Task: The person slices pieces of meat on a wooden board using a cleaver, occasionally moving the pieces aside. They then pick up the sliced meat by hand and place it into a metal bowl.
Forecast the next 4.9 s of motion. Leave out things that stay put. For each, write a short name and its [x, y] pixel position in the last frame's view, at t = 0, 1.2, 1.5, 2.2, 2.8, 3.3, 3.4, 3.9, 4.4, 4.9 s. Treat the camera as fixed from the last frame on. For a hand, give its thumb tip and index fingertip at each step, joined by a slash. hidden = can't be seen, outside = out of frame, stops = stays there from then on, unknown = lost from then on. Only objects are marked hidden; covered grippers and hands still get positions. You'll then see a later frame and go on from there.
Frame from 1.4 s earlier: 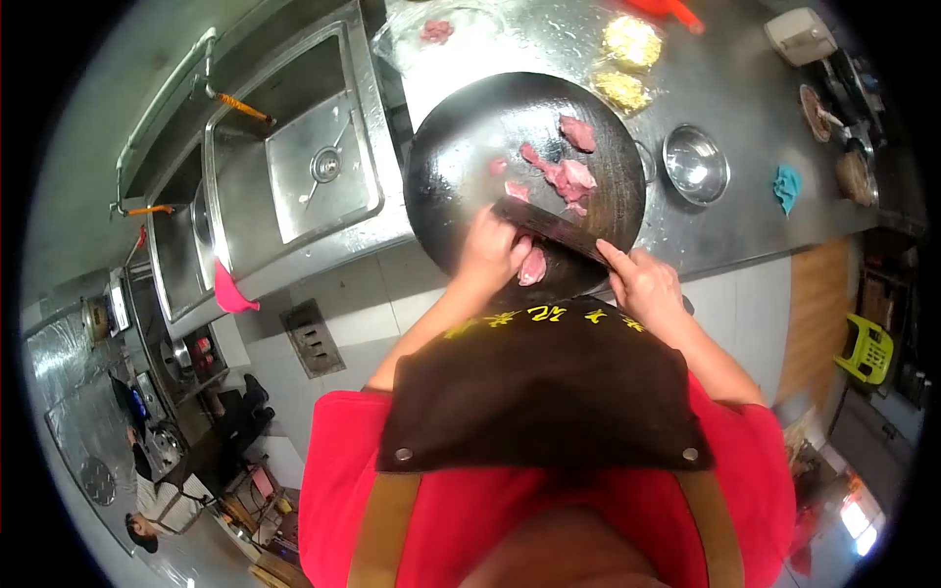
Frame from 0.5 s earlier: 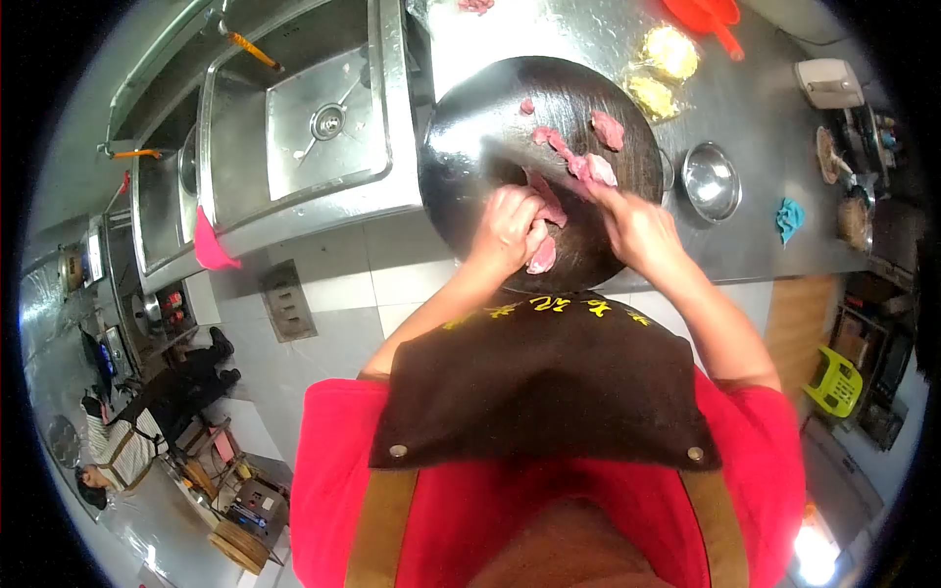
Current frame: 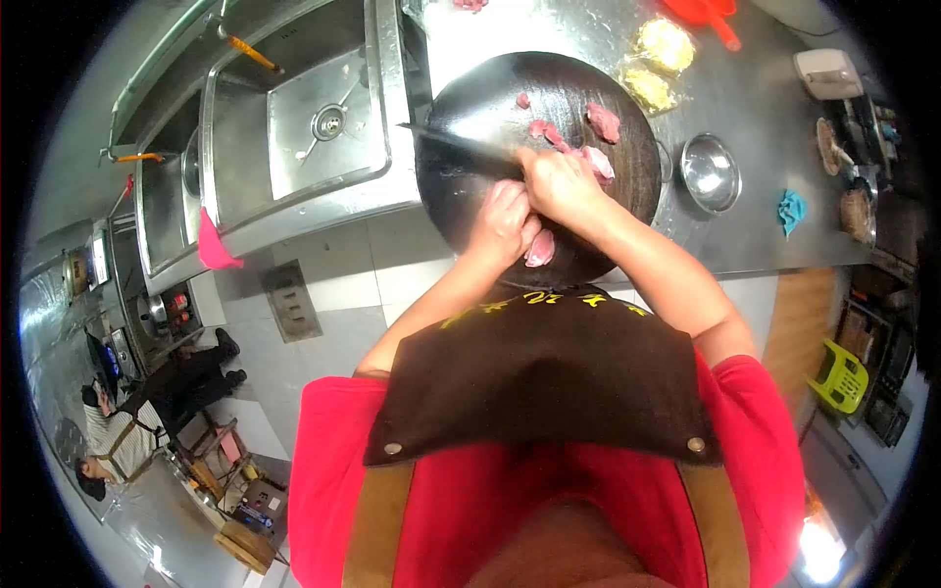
dark cleaver: [463, 144] [568, 202] [478, 173] [569, 208] [561, 189] [535, 194] [484, 176] [552, 181] [475, 177] [560, 194]
pink meat piece: hidden [543, 215] [540, 212] [543, 216] [529, 209] [536, 213] [538, 216] [520, 205] [534, 222] [528, 214]
left hand: [535, 216]/[538, 199] [526, 216]/[531, 208] [532, 215]/[535, 204] [523, 219]/[534, 212] [510, 216]/[517, 205] [527, 222]/[523, 211] [530, 224]/[529, 212] stops
right hand: [532, 172]/[515, 154] [628, 232]/[633, 222] [559, 201]/[558, 194] [625, 240]/[636, 230] [618, 220]/[632, 212] [608, 224]/[609, 215] [553, 205]/[565, 196] [615, 220]/[630, 210] [535, 201]/[546, 192] [620, 232]/[628, 218]

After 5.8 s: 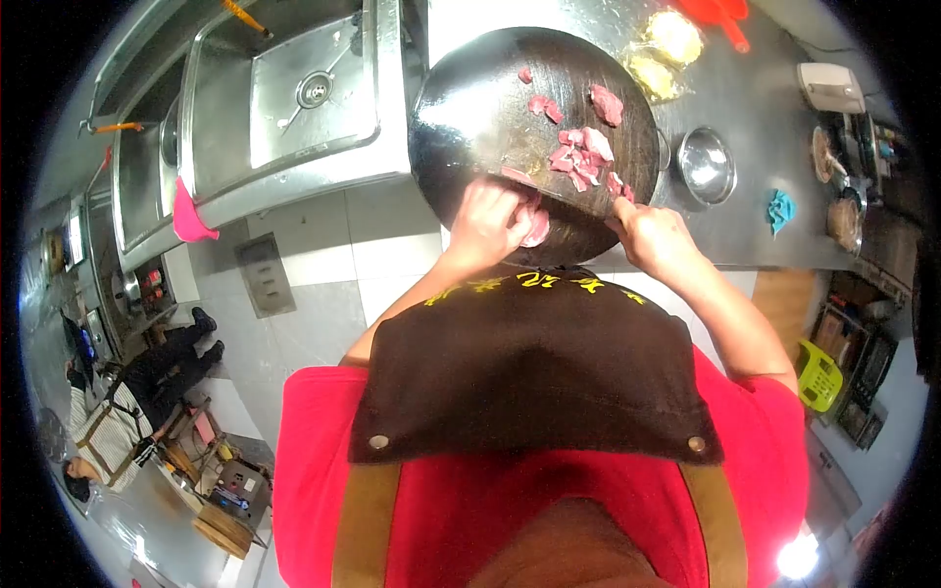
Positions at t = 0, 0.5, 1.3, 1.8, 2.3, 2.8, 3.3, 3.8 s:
dark cleaver: [556, 197] [511, 122] [544, 140] [567, 152] [566, 172] [545, 131] [571, 165] [531, 116]
left hand: [528, 213]/[524, 203] [525, 215]/[524, 201] [520, 200]/[516, 185] [523, 162]/[519, 153] [519, 169]/[523, 162] [520, 171]/[524, 164] [530, 158]/[525, 145] [532, 166]/[531, 155]
right hand: [613, 223]/[625, 218] [569, 167]/[576, 143] [597, 193]/[610, 184] [606, 210]/[611, 199] [606, 226]/[617, 229] [588, 182]/[595, 174] [603, 219]/[612, 220] [563, 168]/[574, 163]

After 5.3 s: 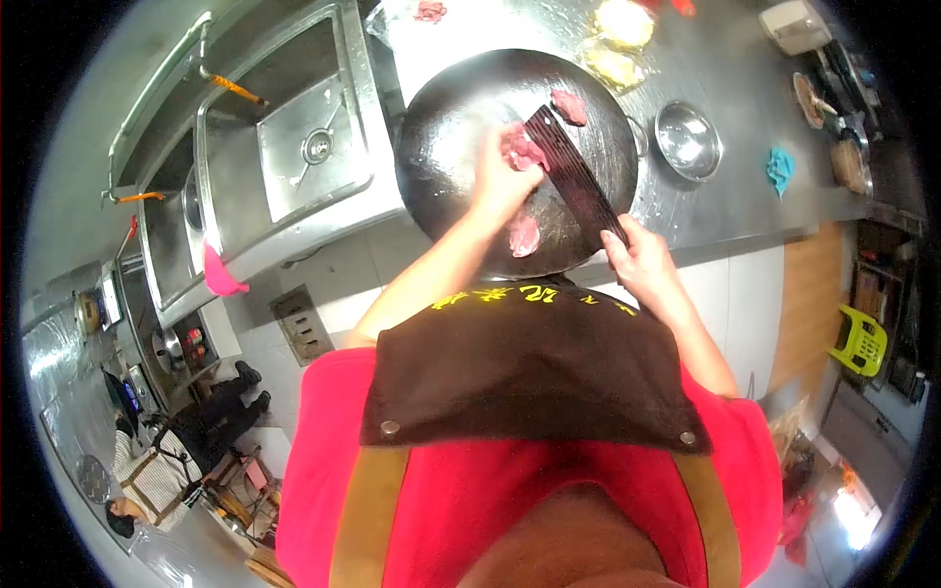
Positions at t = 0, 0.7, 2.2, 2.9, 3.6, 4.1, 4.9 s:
dark cleaver: [570, 171] [615, 149] [580, 170] [537, 169] [498, 158] [504, 155] [521, 169]
pink meat piece: [509, 211] [509, 211] [492, 156] [491, 154] [493, 161] [495, 166] [490, 173]
bunch of meat slices: [522, 148] outside [426, 15] [426, 15] [426, 15] [426, 15] hidden
left hand: [541, 166]/[521, 130] outside [501, 205]/[497, 193] [491, 181]/[496, 161] [491, 183]/[495, 152] [493, 189]/[495, 169] [495, 183]/[493, 170]
right hand: [604, 236]/[613, 239] [640, 211]/[642, 221] [623, 227]/[636, 237] [594, 211]/[590, 193] [571, 191]/[557, 166] [582, 191]/[569, 171] [591, 195]/[577, 179]

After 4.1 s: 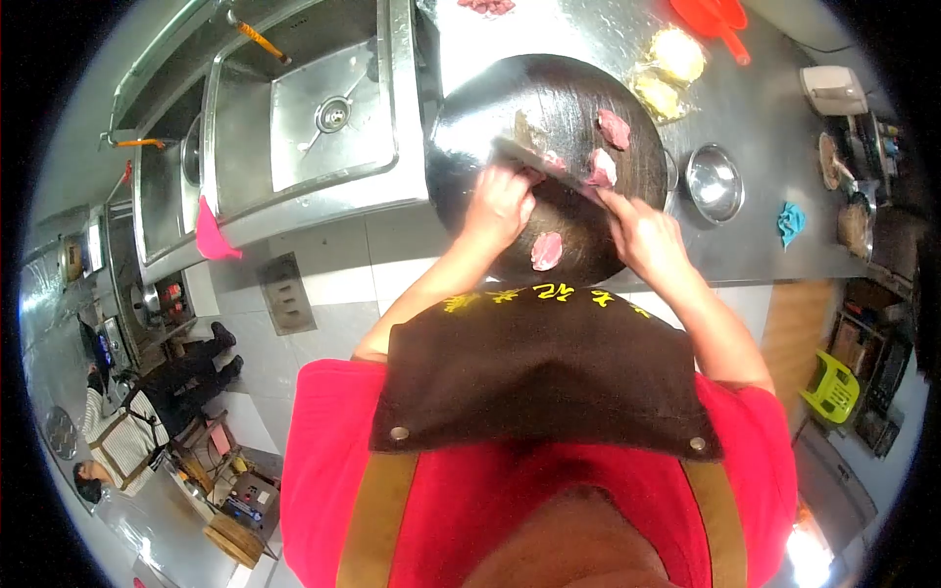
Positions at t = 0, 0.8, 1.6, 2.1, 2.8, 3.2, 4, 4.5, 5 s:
dark cleaver: [547, 168] [560, 185] [488, 143] [492, 154] [497, 146] [551, 200] [507, 170] [545, 195] [586, 149]
pink meat piece: [529, 173] [525, 180] [531, 185] [535, 187] [522, 190] [522, 197] [524, 195] [521, 190] [518, 184]
left hand: [525, 197]/[531, 178] [530, 193]/[532, 180] [523, 200]/[534, 186] [526, 198]/[536, 188] [523, 210]/[530, 198] [518, 209]/[518, 200] [523, 207]/[526, 198] [522, 208]/[521, 199] [516, 197]/[513, 191]
right hand: [617, 220]/[608, 197] [623, 225]/[612, 206] [555, 173]/[557, 172] [566, 190]/[569, 185] [555, 185]/[561, 178] [608, 234]/[615, 229] [565, 209]/[576, 203] [595, 238]/[606, 231] [622, 205]/[630, 204]

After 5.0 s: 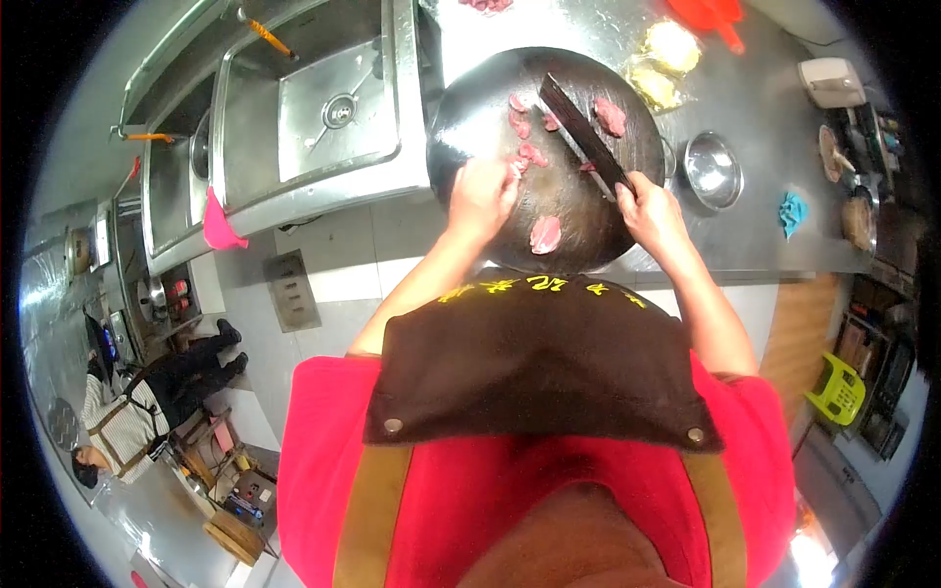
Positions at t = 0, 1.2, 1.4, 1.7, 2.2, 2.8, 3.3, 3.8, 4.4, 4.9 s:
dark cleaver: [581, 132] [590, 156] [598, 162] [579, 155] [627, 147] [666, 135] [653, 163] [765, 235] [658, 161] [596, 175]
meat piece with white fat: [599, 150] [599, 150] [599, 150] [599, 150] [599, 150] [599, 150] [599, 150] [597, 154] [596, 160] [542, 156]
bunch of meat slices: [526, 132] [548, 135] [549, 137] [527, 122] outside [499, 5] stops
small meat scrap: hidden [538, 156] [538, 156] [538, 156] [538, 156] [538, 156] [529, 147] [703, 167] [714, 183] [714, 183]
left hand: [514, 180]/[510, 175] [532, 112]/[524, 103] [549, 149]/[543, 122] [536, 132]/[527, 115] outside [520, 42]/[525, 26] [540, 142]/[535, 133] [692, 186]/[710, 179] [593, 167]/[585, 152] [540, 175]/[546, 157]
right hand: [617, 186]/[626, 186] [617, 208]/[622, 216] [621, 215]/[620, 227] [608, 213]/[612, 218] [646, 212]/[645, 222] [679, 199]/[677, 213] [668, 228]/[666, 241] [740, 281]/[732, 287] [673, 227]/[670, 241] [641, 231]/[640, 217]

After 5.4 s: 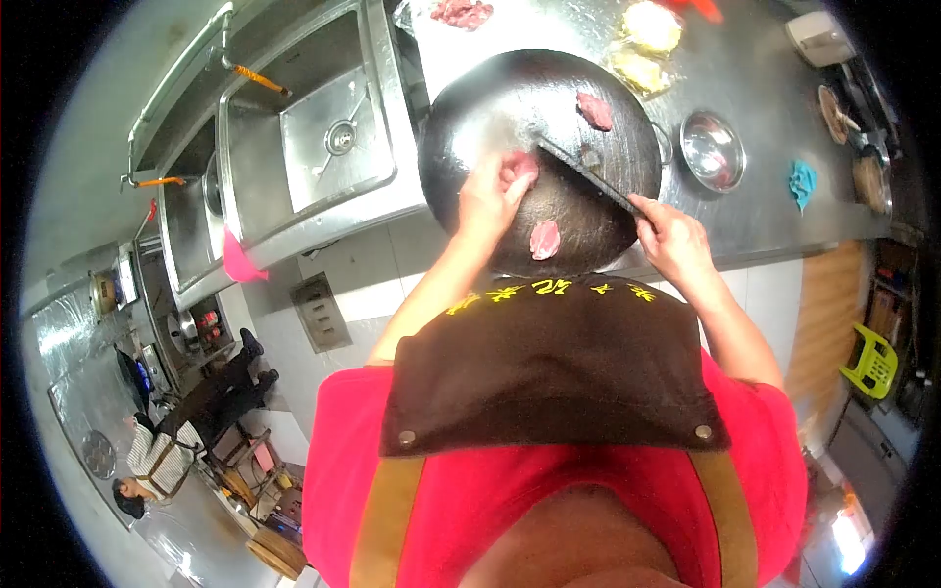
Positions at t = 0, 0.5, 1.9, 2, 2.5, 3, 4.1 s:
dark cleaver: [587, 173] [587, 166] [536, 159] [493, 148] [578, 193] [479, 151] [518, 165]
meat piece with white fat: [520, 166] [544, 168] [544, 179] stops
left hand: [528, 176]/[517, 157] [547, 182]/[546, 165] [544, 187]/[542, 175] [544, 192]/[546, 180] [541, 199]/[541, 182] [535, 193]/[539, 177] [535, 194]/[537, 177]
right hand: [641, 220]/[634, 199] [639, 221]/[634, 198] [609, 199]/[595, 180] [557, 168]/[548, 158] [650, 228]/[638, 207] [545, 169]/[538, 157] [591, 185]/[575, 172]

